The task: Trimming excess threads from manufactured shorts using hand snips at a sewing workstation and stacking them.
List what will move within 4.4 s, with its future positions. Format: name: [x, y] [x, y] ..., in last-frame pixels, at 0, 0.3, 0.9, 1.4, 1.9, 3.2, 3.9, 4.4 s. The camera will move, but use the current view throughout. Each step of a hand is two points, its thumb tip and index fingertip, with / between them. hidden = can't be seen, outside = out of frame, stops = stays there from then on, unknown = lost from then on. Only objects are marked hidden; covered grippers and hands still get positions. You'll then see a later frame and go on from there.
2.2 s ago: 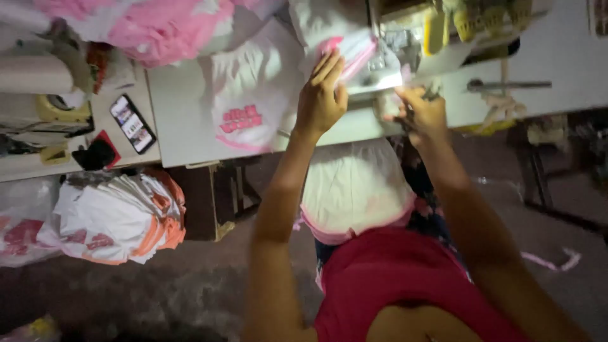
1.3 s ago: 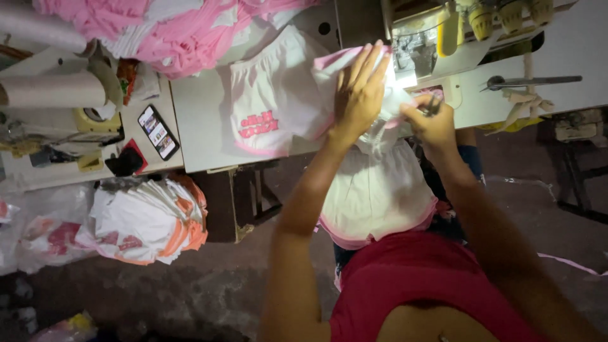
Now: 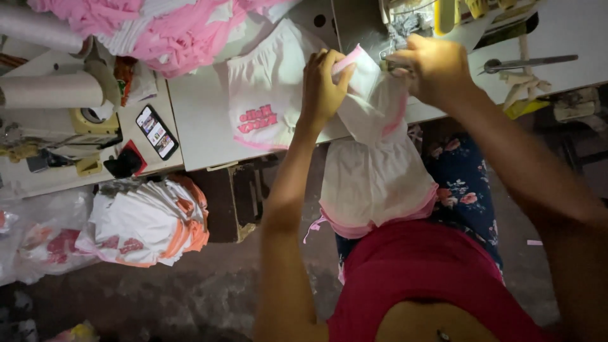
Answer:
metal thread snips: [399, 65] [377, 78] [327, 110] [399, 207] [399, 148] [472, 103] [464, 82] [458, 77]
white shorts with pink trim: [372, 100] [372, 125] [226, 121] [272, 78] stops
white shorts with pink trim: [375, 185] [375, 185] [375, 185] [371, 178] [376, 167] [389, 122] [383, 101] [380, 95]
left hand: [351, 66]/[342, 66] [359, 116]/[351, 115] [200, 142]/[195, 134] [359, 232]/[356, 217] [348, 156]/[347, 162] [382, 92]/[361, 94] [404, 77]/[399, 53] [364, 18]/[368, 11]
right hand: [400, 66]/[400, 70] [400, 111]/[400, 96] [311, 101]/[297, 101] [392, 217]/[387, 212] [390, 156]/[388, 150] [425, 118]/[441, 114] [428, 87]/[437, 83] [423, 79]/[426, 79]

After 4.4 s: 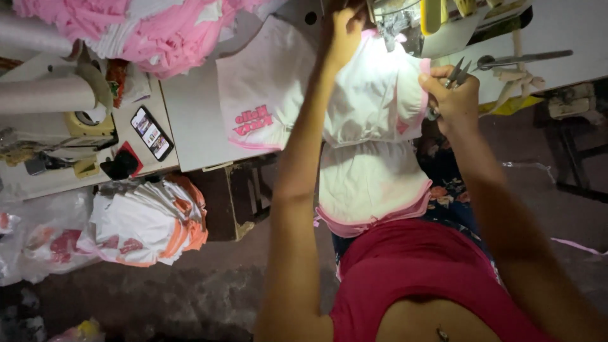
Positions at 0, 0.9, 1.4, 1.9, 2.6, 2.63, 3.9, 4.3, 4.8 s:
metal thread snips: [457, 75] [453, 67] [442, 72] [430, 70] [446, 76] [446, 74] [366, 65] [398, 104] [415, 100]
white shorts with pink trim: [378, 93] [376, 90] [336, 79] [351, 48] [332, 34] [337, 29] [359, 85] [362, 104] [357, 122]
left hand: [360, 15]/[365, 8] [399, 63]/[402, 59] [292, 90]/[256, 56] [339, 101]/[363, 80] [307, 12]/[301, 28] [314, 23]/[314, 38] [359, 30]/[362, 25] [355, 84]/[337, 53] [353, 136]/[360, 144]
right hand: [421, 78]/[425, 77] [424, 62]/[422, 67] [411, 72]/[413, 80] [397, 62]/[404, 80] [416, 66]/[415, 89] [418, 65]/[412, 87] [369, 77]/[359, 62] [388, 113]/[386, 92] [410, 118]/[376, 86]

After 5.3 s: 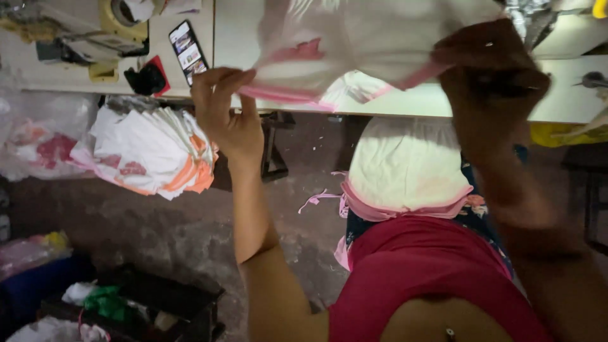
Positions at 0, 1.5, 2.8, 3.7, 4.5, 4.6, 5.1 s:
metal thread snips: [499, 87] [442, 155] [443, 148] [558, 92] [560, 70] stops
white shorts with pink trim: [366, 43] [366, 18] stops
white shorts with pink trim: [407, 166] [417, 163] [417, 155] [478, 96] [462, 75] [466, 73] [475, 72]
left hand: [238, 75]/[250, 70] [384, 151]/[384, 151] [395, 151]/[394, 151] [484, 66]/[502, 48] outside outside [522, 38]/[535, 32]
right hand: [440, 59]/[431, 66] [435, 157]/[435, 155] [424, 156]/[428, 150] [517, 85]/[526, 84] [522, 61]/[531, 63] [521, 60]/[530, 60] [526, 55]/[523, 63]

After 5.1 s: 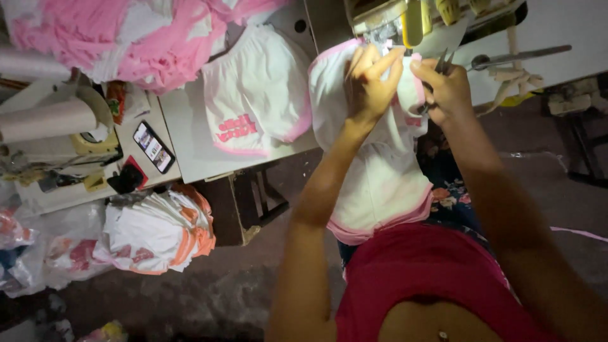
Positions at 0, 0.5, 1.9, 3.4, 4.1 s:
metal thread snips: [443, 66] [427, 77] [413, 79] [392, 98] [410, 105]
white shorts with pink trim: [366, 100] [325, 67] [353, 92] [357, 108] [344, 179]
left hand: [396, 57]/[402, 49] [383, 124]/[344, 102] [324, 106]/[325, 102] [353, 87]/[327, 59] [309, 187]/[319, 181]
right hand: [413, 64]/[415, 70] [397, 84]/[399, 85] [394, 71]/[381, 95] [383, 109]/[380, 88] [387, 116]/[400, 115]

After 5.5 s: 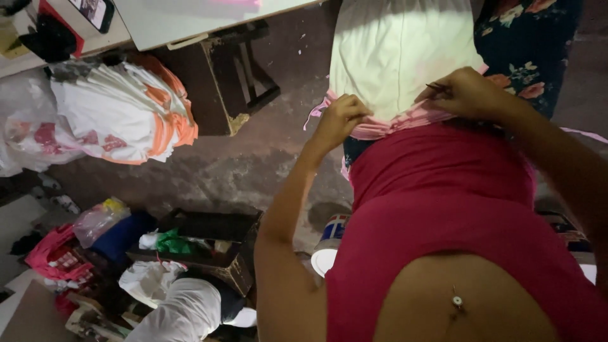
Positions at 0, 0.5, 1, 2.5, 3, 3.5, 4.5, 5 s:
metal thread snips: [438, 90] [447, 23] [437, 16] outside outside outside outside outside
white shorts with pink trim: [404, 62] [401, 47] [393, 43] outside outside outside outside outside
left hand: [369, 119]/[372, 113] [373, 35]/[373, 31] [373, 26]/[365, 30] outside outside outside outside outside
right hand: [427, 107]/[420, 99] [430, 29]/[430, 26] [419, 29]/[421, 19] outside outside outside outside outside

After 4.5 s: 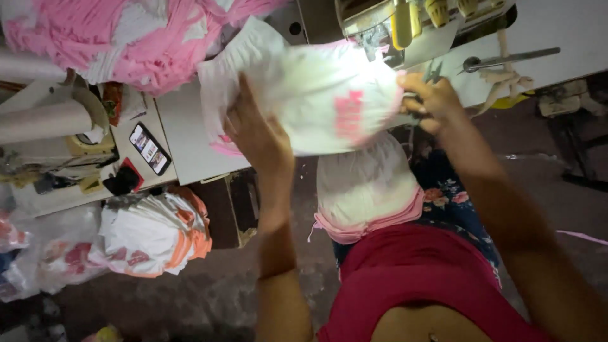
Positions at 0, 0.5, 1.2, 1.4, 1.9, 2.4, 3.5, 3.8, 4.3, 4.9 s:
metal thread snips: [432, 75] [418, 78] [423, 87] [411, 95] [402, 105] [389, 97] [406, 118] [363, 106] [308, 129] [396, 206]
white shorts with pink trim: [333, 97] [334, 61] [319, 53] [335, 86] [341, 94] [346, 82] [363, 149] [299, 174] [259, 122] hidden
left hand: [272, 116]/[240, 78] [331, 120]/[350, 93] [294, 45]/[293, 36] [309, 100]/[330, 109] [357, 84]/[357, 54] [357, 56]/[354, 37] [343, 139]/[350, 143] [221, 158]/[229, 158] [226, 157]/[230, 148] [353, 231]/[356, 228]
right hand: [400, 80]/[400, 83] [379, 76]/[388, 92] [394, 79]/[396, 101] [397, 72]/[378, 97] [375, 109]/[380, 110] [376, 95]/[380, 86] [392, 137]/[393, 116] [342, 111]/[337, 111] [297, 128]/[287, 126] [386, 219]/[385, 216]

